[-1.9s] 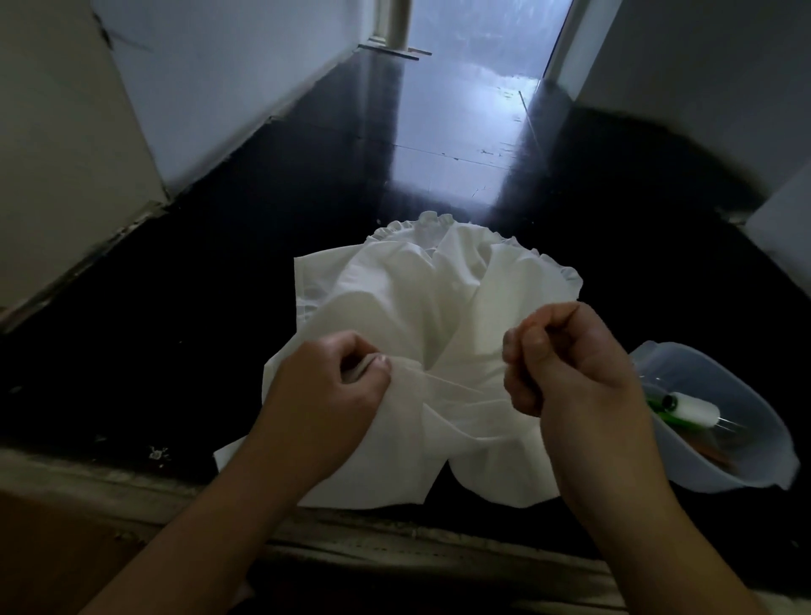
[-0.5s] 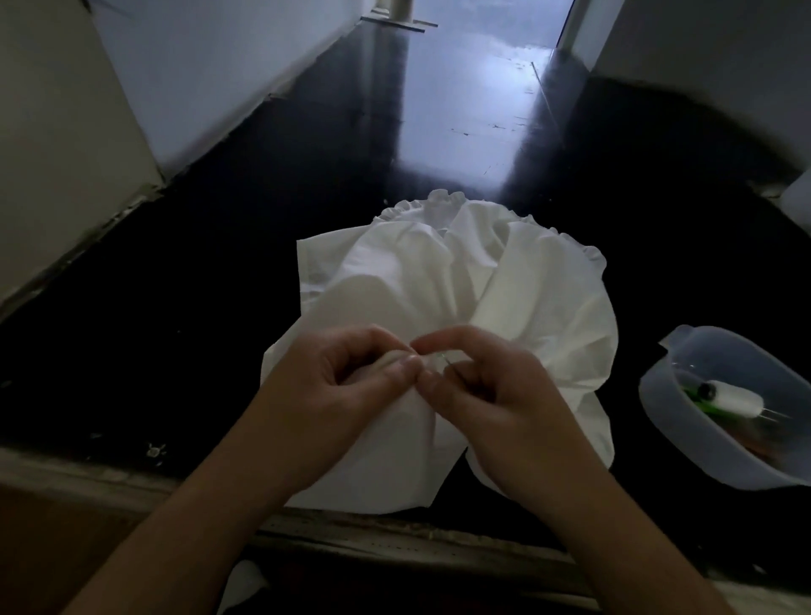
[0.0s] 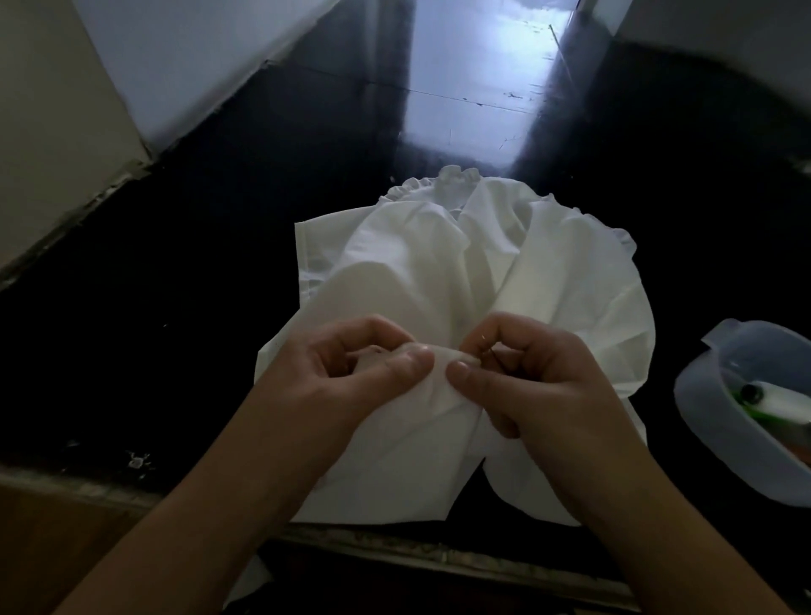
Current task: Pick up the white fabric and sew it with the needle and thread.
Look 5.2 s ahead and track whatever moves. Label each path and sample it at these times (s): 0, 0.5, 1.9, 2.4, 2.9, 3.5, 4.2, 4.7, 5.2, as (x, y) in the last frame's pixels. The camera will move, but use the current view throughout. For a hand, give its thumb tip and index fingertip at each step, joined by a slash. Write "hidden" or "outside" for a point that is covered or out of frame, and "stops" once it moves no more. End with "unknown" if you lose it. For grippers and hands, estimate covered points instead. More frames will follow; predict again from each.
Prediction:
sewing needle with white thread: (494, 358) hidden (467, 374) (462, 381) (460, 382) (463, 385) (453, 381) (449, 372) (444, 363)
left hand: (443, 360)/(420, 376) (423, 352)/(436, 349) (442, 365)/(455, 369) (451, 368)/(460, 377) (438, 364)/(442, 370) (439, 368)/(435, 383) (440, 370)/(437, 389) (457, 380)/(448, 396) (431, 364)/(450, 386)
right hand: (446, 375)/(474, 390) (509, 351)/(504, 345) (477, 381)/(474, 391) (468, 382)/(473, 400) (458, 387)/(469, 407) (475, 399)/(473, 409) (459, 394)/(448, 389) (452, 392)/(455, 370) (439, 380)/(473, 382)

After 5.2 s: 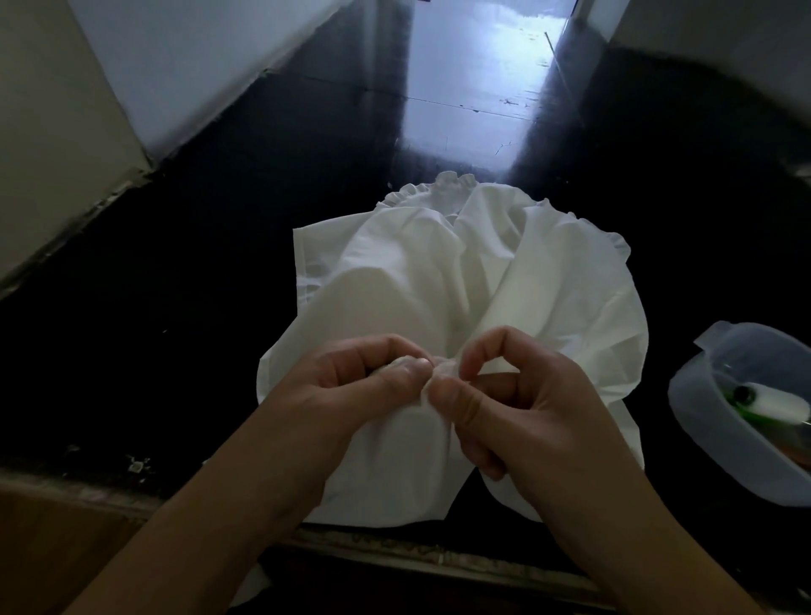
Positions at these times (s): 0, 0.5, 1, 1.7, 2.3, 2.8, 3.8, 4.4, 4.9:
white fabric garment: (450, 330) (454, 329) (451, 326) (443, 324) (441, 345) (451, 345) (464, 349) (447, 339) (443, 343)
sewing needle with white thread: (439, 366) (434, 357) (442, 362) (432, 364) (487, 374) (518, 358) hidden hidden (505, 332)
left hand: (425, 366)/(444, 388) (407, 352)/(431, 359) (423, 371)/(437, 368) (443, 374)/(442, 395) (447, 402)/(442, 416) (407, 353)/(417, 372) (335, 293)/(350, 296) (422, 383)/(425, 397) (406, 352)/(406, 354)
right hand: (433, 383)/(466, 384) (479, 384)/(470, 422) (475, 384)/(472, 426) (450, 381)/(439, 357) (489, 353)/(507, 355) (495, 381)/(504, 390) (594, 379)/(602, 369) (438, 390)/(457, 408) (505, 354)/(464, 337)

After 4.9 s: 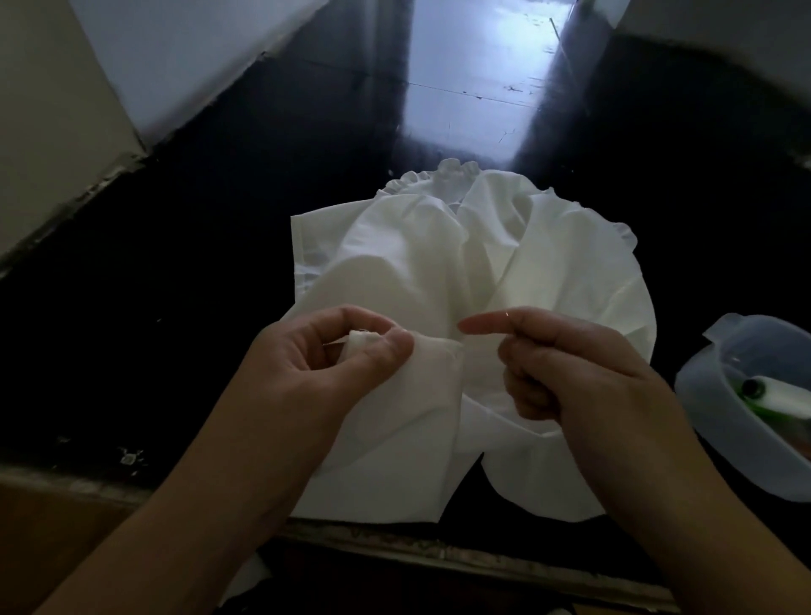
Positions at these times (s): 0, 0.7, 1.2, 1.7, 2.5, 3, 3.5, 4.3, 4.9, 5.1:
sewing needle with white thread: (511, 322) (463, 362) (464, 369) (465, 363) (459, 366) (465, 376) (463, 377) (457, 380) (452, 377) (450, 379)
left hand: (408, 341)/(407, 344) (424, 341)/(429, 341) (428, 344)/(432, 347) (419, 333)/(425, 341) (426, 339)/(430, 355) (432, 345)/(433, 353) (439, 366)/(438, 366) (439, 354)/(436, 368) (438, 351)/(435, 378) (438, 355)/(439, 380)
right hand: (511, 345)/(468, 327) (473, 376)/(480, 386) (470, 375)/(480, 385) (477, 375)/(482, 389) (473, 370)/(475, 380) (483, 395)/(442, 372) (474, 386)/(464, 397) (466, 377)/(473, 402) (458, 376)/(470, 402) (456, 377)/(470, 401)

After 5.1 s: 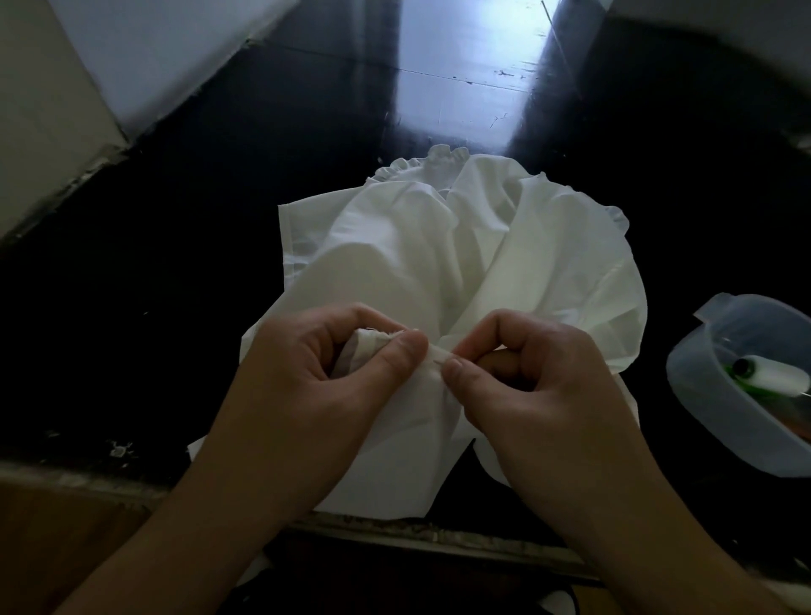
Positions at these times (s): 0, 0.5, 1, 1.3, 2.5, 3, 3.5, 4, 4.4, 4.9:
sewing needle with white thread: (437, 363) hidden hidden hidden hidden (437, 342) (438, 351) hidden hidden hidden
left hand: (422, 336)/(425, 363) (436, 336)/(424, 364) (426, 341)/(427, 362) (420, 333)/(421, 359) (432, 336)/(427, 372) (405, 326)/(414, 346) (431, 336)/(429, 365) (460, 354)/(433, 378) (404, 316)/(400, 344) (303, 253)/(314, 268)
right hand: (443, 360)/(457, 384) (439, 363)/(453, 386) (442, 361)/(437, 384) (441, 357)/(447, 381) (435, 359)/(447, 386) (474, 334)/(457, 340) (431, 370)/(447, 386) (457, 356)/(457, 355) (550, 304)/(549, 322) (572, 350)/(577, 366)

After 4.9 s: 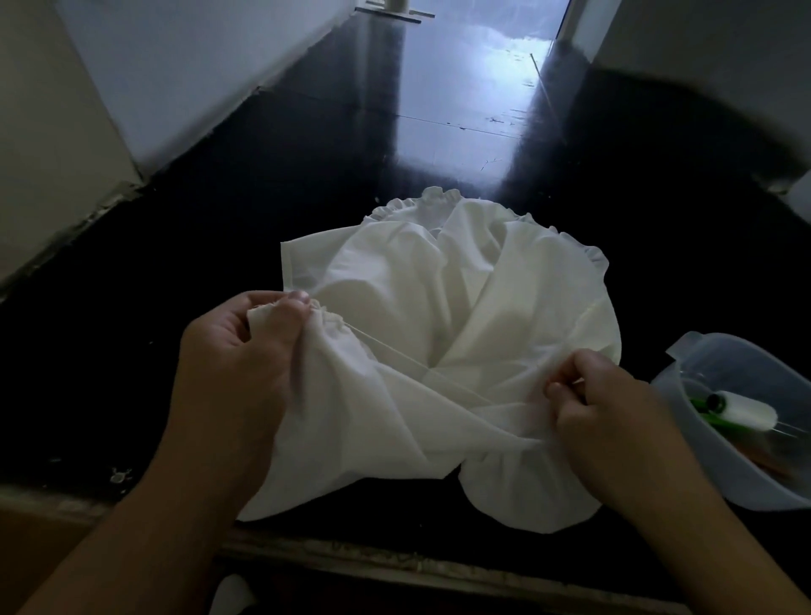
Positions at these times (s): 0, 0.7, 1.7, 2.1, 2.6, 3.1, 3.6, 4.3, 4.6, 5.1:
white fabric garment: (437, 353) (421, 345) (423, 346) (426, 348) (427, 349) (426, 351) (424, 350) (422, 349) (421, 346) (419, 341)
sewing needle with white thread: hidden (422, 370) (421, 387) (420, 387) (424, 390) (426, 388) (418, 384) (419, 381) stops
left hand: (301, 293)/(311, 306) (389, 357)/(399, 367) (402, 360)/(410, 383) (402, 362)/(401, 384) (409, 366)/(408, 387) (401, 357)/(401, 384) (397, 356)/(400, 383) (405, 352)/(401, 393) (401, 360)/(403, 399) (410, 356)/(401, 403)
right hand: (551, 384)/(554, 400) (435, 377)/(448, 392) (438, 392)/(411, 392) (430, 388)/(427, 408) (428, 393)/(429, 410) (431, 391)/(435, 409) (433, 398)/(428, 404) (428, 396)/(431, 403) (424, 395)/(429, 406) (410, 393)/(402, 381)

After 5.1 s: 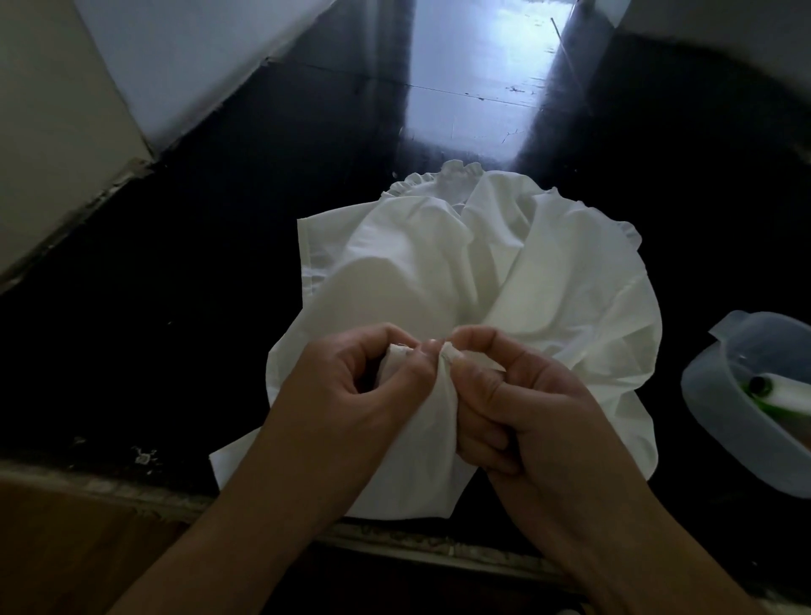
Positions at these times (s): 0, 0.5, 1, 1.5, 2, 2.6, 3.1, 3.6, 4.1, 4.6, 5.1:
white fabric garment: (456, 320) (456, 321) (456, 324) (456, 321) (457, 323) (459, 340) (467, 336) (467, 336) (457, 324) (461, 335) (464, 329)
sewing needle with white thread: (454, 356) (452, 354) (446, 357) (437, 356) (454, 365) (613, 273) (580, 289) (547, 306) (518, 307) (492, 307) (454, 350)
left hand: (448, 335)/(437, 386) (419, 325)/(430, 360) (423, 344)/(439, 354) (430, 341)/(431, 368) (464, 368)/(448, 397) (427, 347)/(415, 379) (322, 275)/(337, 298) (406, 311)/(420, 328) (423, 342)/(440, 360) (420, 341)/(434, 339) (425, 342)/(442, 342)
right hand: (448, 375)/(437, 362) (478, 360)/(453, 356) (465, 396)/(470, 400) (451, 372)/(453, 364) (461, 383)/(463, 380) (593, 297)/(594, 311) (583, 380)/(585, 394) (550, 327)/(544, 317) (445, 359)/(456, 378) (511, 340)/(470, 322) (467, 367)/(471, 381)

